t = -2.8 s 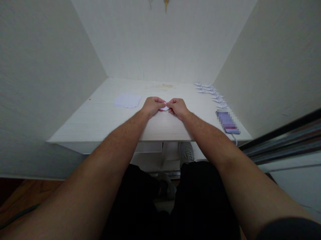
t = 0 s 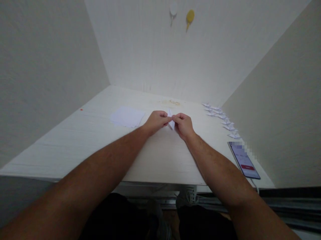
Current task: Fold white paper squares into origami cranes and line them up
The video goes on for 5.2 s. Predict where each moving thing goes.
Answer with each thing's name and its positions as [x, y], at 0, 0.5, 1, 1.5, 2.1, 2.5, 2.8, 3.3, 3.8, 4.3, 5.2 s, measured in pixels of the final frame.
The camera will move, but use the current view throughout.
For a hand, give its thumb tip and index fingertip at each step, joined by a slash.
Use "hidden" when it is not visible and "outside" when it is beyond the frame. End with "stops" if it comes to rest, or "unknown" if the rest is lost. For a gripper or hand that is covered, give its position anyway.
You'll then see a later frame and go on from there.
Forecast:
right hand: [171, 116]/[175, 119] [173, 116]/[173, 119] [173, 117]/[173, 120] [174, 117]/[175, 120] [174, 119]/[175, 121] [174, 120]/[175, 122] [175, 119]/[173, 121] [175, 120]/[170, 121] [175, 122]/[171, 122] [175, 122]/[172, 123] [172, 118]/[175, 121]

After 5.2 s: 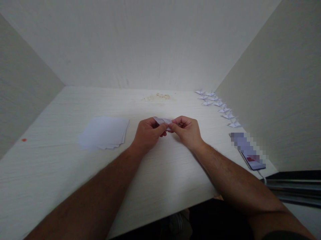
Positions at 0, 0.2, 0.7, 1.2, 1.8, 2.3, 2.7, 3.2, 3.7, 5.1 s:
left hand: [169, 124]/[168, 128] [168, 124]/[167, 129] [169, 125]/[165, 131] [171, 124]/[166, 126] [168, 124]/[165, 126] [169, 123]/[166, 126] [168, 118]/[165, 126] [170, 124]/[168, 120] [168, 125]/[166, 130] [168, 122]/[167, 128]
right hand: [167, 124]/[170, 126] [167, 124]/[171, 126] [168, 124]/[170, 127] [166, 125]/[170, 129] [167, 126]/[170, 130] [167, 125]/[171, 129] [168, 124]/[170, 128] [171, 123]/[168, 118] [170, 124]/[170, 126] [168, 126]/[168, 124]

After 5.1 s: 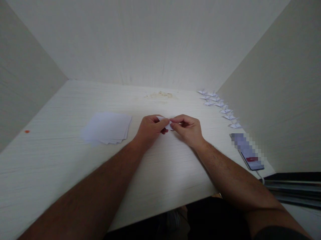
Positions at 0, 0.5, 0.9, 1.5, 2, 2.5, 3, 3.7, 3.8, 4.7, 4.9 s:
right hand: [170, 124]/[170, 122] [170, 123]/[171, 123] [171, 121]/[173, 122] [170, 122]/[172, 123] [170, 122]/[173, 124] [170, 122]/[173, 125] [166, 123]/[172, 128] stops

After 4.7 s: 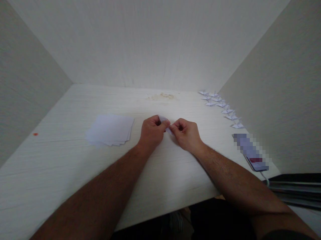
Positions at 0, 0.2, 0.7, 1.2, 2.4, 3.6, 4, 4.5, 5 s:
partly folded white origami paper: [168, 125] [168, 125] [171, 125] [178, 126] [170, 120] [169, 122] stops
left hand: [169, 121]/[168, 126] [171, 120]/[169, 126] [171, 122]/[169, 125] [176, 126]/[173, 131] [174, 123]/[172, 129] [173, 125]/[172, 131] [170, 123]/[170, 132] [170, 121]/[171, 129] [170, 120]/[171, 127]
right hand: [170, 126]/[174, 131] [171, 125]/[175, 130] [175, 123]/[176, 127] [175, 121]/[178, 122] [175, 122]/[176, 120] [176, 122]/[177, 126] [175, 124]/[172, 128] stops

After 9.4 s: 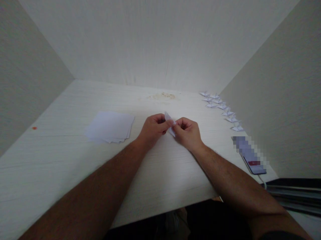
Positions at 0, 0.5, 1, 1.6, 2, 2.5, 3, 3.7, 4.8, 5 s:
left hand: [174, 121]/[169, 125] [173, 122]/[166, 127] [168, 108]/[168, 123] [174, 121]/[169, 111] [174, 123]/[174, 124] [172, 124]/[172, 127] [172, 121]/[172, 126] [172, 121]/[172, 126] [175, 125]/[173, 123] [175, 126]/[173, 124]
right hand: [171, 125]/[175, 129] [171, 127]/[174, 130] [173, 123]/[175, 127] [173, 123]/[173, 121] [175, 123]/[175, 125] [175, 123]/[173, 125] [175, 126]/[169, 127] [176, 125]/[172, 127] [174, 123]/[175, 123] [173, 125]/[174, 125]

